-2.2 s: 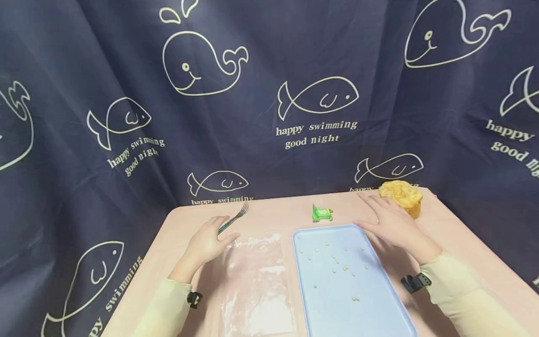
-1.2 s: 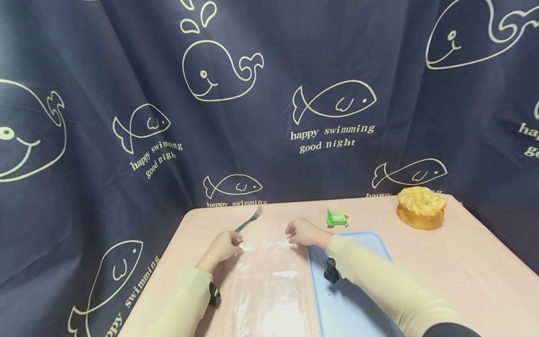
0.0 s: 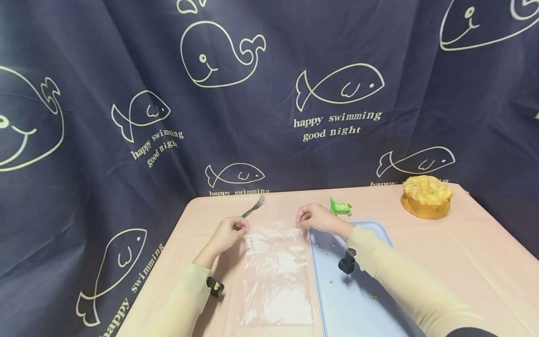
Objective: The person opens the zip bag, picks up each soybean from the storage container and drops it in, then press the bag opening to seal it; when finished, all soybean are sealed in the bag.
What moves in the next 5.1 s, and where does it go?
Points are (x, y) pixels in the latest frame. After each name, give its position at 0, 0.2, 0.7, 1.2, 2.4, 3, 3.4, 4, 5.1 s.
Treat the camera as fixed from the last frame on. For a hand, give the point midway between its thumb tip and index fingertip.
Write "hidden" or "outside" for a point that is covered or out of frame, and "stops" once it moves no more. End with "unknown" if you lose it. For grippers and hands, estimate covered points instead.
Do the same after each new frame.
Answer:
left hand: (253, 231) (255, 231) (257, 232) (264, 230) (278, 233) (281, 238) (277, 238) stops
right hand: (301, 226) (294, 223) (290, 226) (290, 229) (291, 231) (292, 232) (288, 234) stops

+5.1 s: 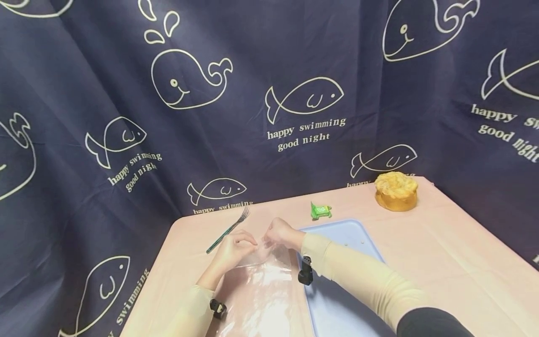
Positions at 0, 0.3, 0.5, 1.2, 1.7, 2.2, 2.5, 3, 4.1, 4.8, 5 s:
clear plastic zip bag: (262, 291) (263, 291) (263, 290) (264, 287) (269, 284) (268, 280) (267, 279) stops
soybean: hidden hidden hidden hidden hidden hidden hidden hidden (296, 233) (276, 221) (268, 226)
left hand: (260, 248) (265, 248) (264, 248) (261, 249) (264, 259) (262, 250) (263, 242) (261, 243) stops
right hand: (272, 243) (270, 244) (272, 241) (274, 236) (278, 231) (278, 228) (278, 230) (279, 229) (303, 236) (281, 220) (274, 225)

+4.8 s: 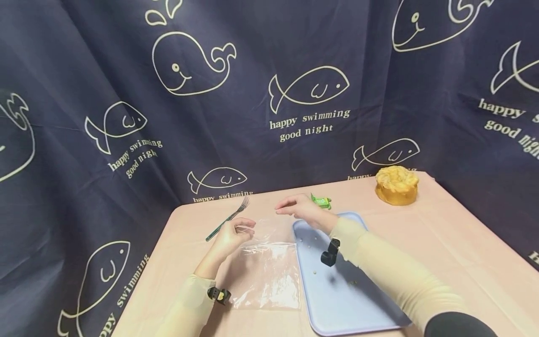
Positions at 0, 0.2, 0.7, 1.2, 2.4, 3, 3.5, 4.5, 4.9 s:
soybean: hidden hidden hidden (300, 237) (279, 214) (268, 222) hidden hidden hidden
soybean: hidden hidden hidden hidden hidden hidden (318, 230) (317, 227) (283, 215)
right hand: (282, 211) (274, 216) (283, 211) (305, 236) (284, 214) (274, 220) (316, 214) (321, 227) (288, 215)

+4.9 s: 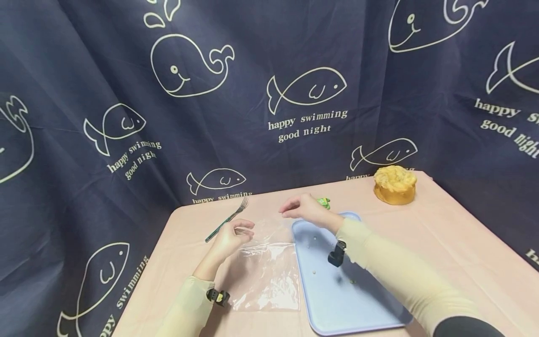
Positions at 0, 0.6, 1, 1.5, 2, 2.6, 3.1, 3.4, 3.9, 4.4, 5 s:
soybean: (314, 239) (314, 239) (314, 239) (313, 238) (303, 223) (267, 221) hidden hidden hidden hidden hidden
soybean: (307, 248) (307, 248) (307, 248) (307, 248) (307, 248) (307, 248) (307, 248) (307, 248) (307, 246) (306, 242) (276, 218)
right hand: (287, 215) (278, 218) (309, 226) (318, 238) (307, 223) (271, 222) (287, 216) (307, 233) (313, 248) (311, 242) (281, 218)

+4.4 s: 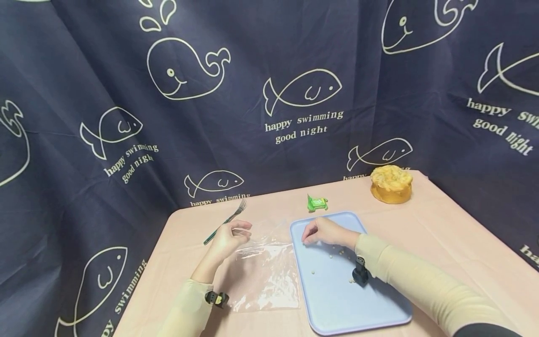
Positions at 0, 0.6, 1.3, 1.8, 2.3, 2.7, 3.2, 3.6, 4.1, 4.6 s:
soybean: (304, 242) (274, 219) hidden hidden hidden hidden hidden hidden hidden hidden
soybean: hidden hidden hidden (327, 241) (326, 241) (323, 236) (280, 218) (267, 228) hidden hidden
right hand: (309, 243) (279, 219) (284, 218) (322, 228) (333, 244) (329, 236) (285, 217) (272, 229) (301, 213) (338, 231)

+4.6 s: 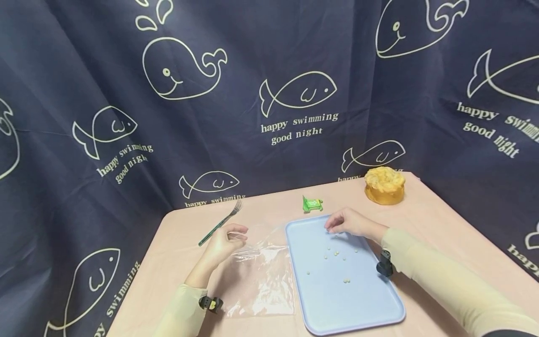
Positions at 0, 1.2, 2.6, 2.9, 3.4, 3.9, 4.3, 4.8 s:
soybean: hidden hidden hidden (349, 235) (349, 234) (329, 218) (280, 219) (258, 230)
right hand: (333, 231) (298, 218) (322, 222) (345, 228) (355, 234) (333, 219) (284, 218) (264, 230)

